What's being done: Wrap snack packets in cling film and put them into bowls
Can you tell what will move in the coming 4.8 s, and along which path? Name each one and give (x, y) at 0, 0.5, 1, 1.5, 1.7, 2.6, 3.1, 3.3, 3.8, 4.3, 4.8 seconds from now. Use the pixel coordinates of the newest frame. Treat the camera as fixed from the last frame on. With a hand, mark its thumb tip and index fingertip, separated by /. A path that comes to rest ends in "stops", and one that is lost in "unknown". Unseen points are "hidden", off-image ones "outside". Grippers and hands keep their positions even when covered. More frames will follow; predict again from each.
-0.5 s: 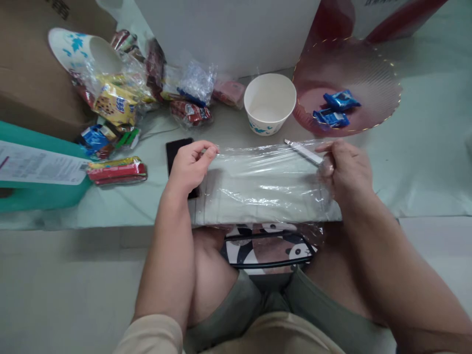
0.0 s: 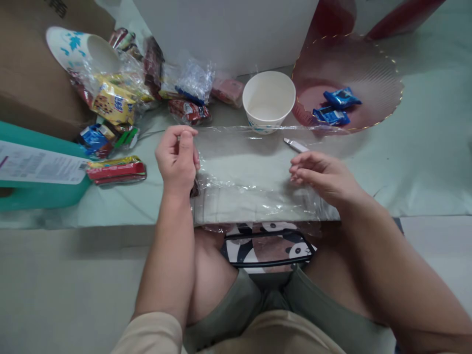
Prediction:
clear cling film sheet: (254, 162) (273, 152) (264, 150) (261, 155) (268, 164) (277, 173) (265, 173) (261, 168) (236, 192) (265, 148) (270, 159)
left hand: (188, 129)/(195, 137) (232, 166)/(226, 159) (218, 148)/(217, 147) (212, 143)/(210, 138) (218, 150)/(214, 149) (219, 161)/(216, 162) (205, 149)/(211, 154) (213, 165)/(205, 148) (207, 182)/(215, 140) (256, 161)/(260, 158) (252, 165)/(259, 159)
right hand: (293, 170)/(294, 160) (318, 147)/(328, 135) (314, 135)/(310, 144) (309, 147)/(312, 142) (315, 146)/(323, 151) (343, 149)/(355, 151) (325, 159)/(337, 143) (326, 158)/(330, 145) (264, 201)/(261, 195) (278, 145)/(270, 156) (278, 162)/(279, 159)

